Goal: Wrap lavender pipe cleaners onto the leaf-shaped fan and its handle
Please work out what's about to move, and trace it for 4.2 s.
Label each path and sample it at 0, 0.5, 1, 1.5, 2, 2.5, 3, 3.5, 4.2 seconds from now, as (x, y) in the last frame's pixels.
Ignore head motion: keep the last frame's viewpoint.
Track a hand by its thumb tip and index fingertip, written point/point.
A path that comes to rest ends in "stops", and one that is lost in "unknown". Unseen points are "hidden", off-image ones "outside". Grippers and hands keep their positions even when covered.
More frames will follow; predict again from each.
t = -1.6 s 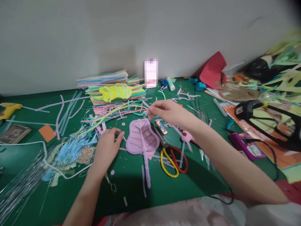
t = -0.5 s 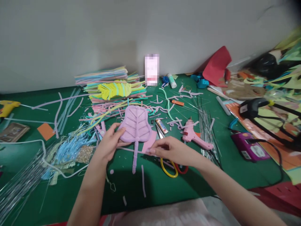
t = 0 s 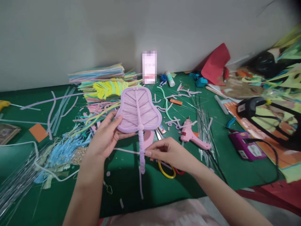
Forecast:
lavender leaf-shaped fan: (140, 119) (137, 110) (139, 102) (151, 88) (137, 88) (126, 89) (132, 80) (140, 68) (142, 70)
left hand: (124, 117)/(125, 113) (120, 109)/(125, 102) (117, 104)/(129, 99) (144, 118)/(132, 93) (140, 114)/(134, 98) (133, 107)/(135, 106) (132, 104)/(132, 109) (138, 105)/(139, 106) (137, 103)/(134, 101)
right hand: (146, 157)/(146, 159) (140, 150)/(141, 148) (136, 144)/(141, 143) (142, 124)/(143, 126) (139, 120)/(142, 122) (140, 121)/(141, 124) (145, 109)/(141, 108) (146, 106)/(143, 109) (145, 106)/(142, 107)

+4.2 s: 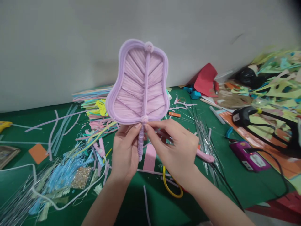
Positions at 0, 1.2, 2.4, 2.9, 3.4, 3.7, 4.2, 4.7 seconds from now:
lavender leaf-shaped fan: (145, 97) (241, 183) (163, 103) (189, 163) (168, 143) (170, 137) (170, 130) (167, 116)
left hand: (141, 124)/(139, 122) (169, 183)/(173, 172) (154, 129)/(148, 127) (168, 166)/(164, 157) (163, 142)/(160, 143) (164, 139)/(162, 142) (163, 138)/(160, 139) (156, 133)/(152, 138)
right hand: (149, 127)/(146, 128) (153, 128)/(150, 123) (168, 128)/(170, 134) (162, 135)/(162, 137) (151, 120)/(152, 126) (147, 118)/(148, 125) (145, 119)/(147, 128) (147, 123)/(149, 132)

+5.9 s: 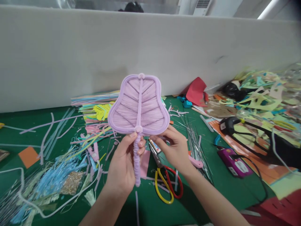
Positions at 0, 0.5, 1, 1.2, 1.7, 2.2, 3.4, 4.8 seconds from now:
lavender leaf-shaped fan: (140, 117) (140, 116) (168, 157) (184, 191) (146, 123) (134, 115) (126, 113) (125, 130)
lavender pipe cleaner: (150, 137) hidden hidden hidden (167, 118) (164, 134) (142, 136) hidden
left hand: (137, 133)/(136, 136) (139, 133)/(139, 136) (151, 168)/(152, 158) (155, 186)/(156, 181) (144, 142)/(140, 143) (133, 128)/(132, 135) (123, 124)/(125, 130) (127, 129)/(137, 126)

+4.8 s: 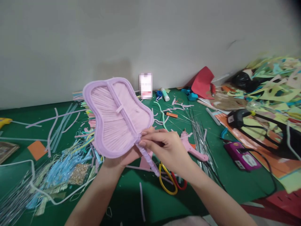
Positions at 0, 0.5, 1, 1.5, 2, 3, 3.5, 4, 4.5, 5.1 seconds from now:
lavender leaf-shaped fan: (127, 122) (136, 112) (144, 121) (142, 112) (137, 116) (135, 118) (141, 125) (135, 120) (137, 120) (131, 115)
left hand: (129, 122)/(139, 119) (84, 107)/(120, 104) (120, 119)/(121, 102) (146, 129)/(142, 112) (125, 112)/(126, 107) (130, 116)/(125, 107) (131, 118)/(134, 115) (131, 118)/(125, 106) (125, 118)/(128, 112) (143, 125)/(136, 113)
right hand: (139, 142)/(136, 145) (144, 135)/(142, 136) (155, 135)/(152, 147) (148, 129)/(146, 134) (140, 137)/(139, 137) (141, 136)/(144, 139) (145, 150)/(142, 158) (136, 143)/(141, 149) (140, 144)/(139, 152) (142, 136)/(144, 140)

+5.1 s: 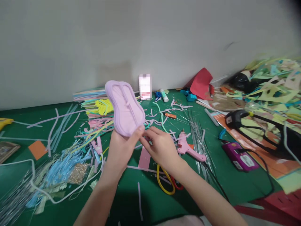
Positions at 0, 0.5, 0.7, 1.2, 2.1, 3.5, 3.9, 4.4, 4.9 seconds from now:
lavender leaf-shaped fan: (129, 116) (135, 120) (136, 118) (134, 109) (130, 103) (117, 78) (123, 103) (128, 93) (120, 104)
left hand: (140, 125)/(134, 114) (128, 122)/(130, 114) (128, 118)/(135, 116) (146, 122)/(136, 111) (113, 107)/(131, 104) (144, 129)/(129, 98) (122, 106)/(130, 113) (116, 103)/(137, 109) (129, 109)/(120, 101)
right hand: (140, 137)/(142, 140) (137, 147)/(136, 151) (138, 145)/(136, 153) (142, 136)/(145, 140) (144, 141)/(144, 144) (144, 131)/(144, 135) (136, 150)/(137, 149) (141, 139)/(141, 142) (136, 145)/(140, 150)

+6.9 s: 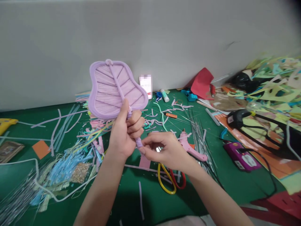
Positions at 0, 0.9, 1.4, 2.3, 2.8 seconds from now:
lavender leaf-shaped fan: (120, 97) (139, 99) (132, 97) (129, 97) (126, 94)
right hand: (140, 150)/(141, 151) (144, 159)/(145, 166) (145, 158)/(134, 158) (143, 149)/(140, 156) (140, 151)/(137, 156)

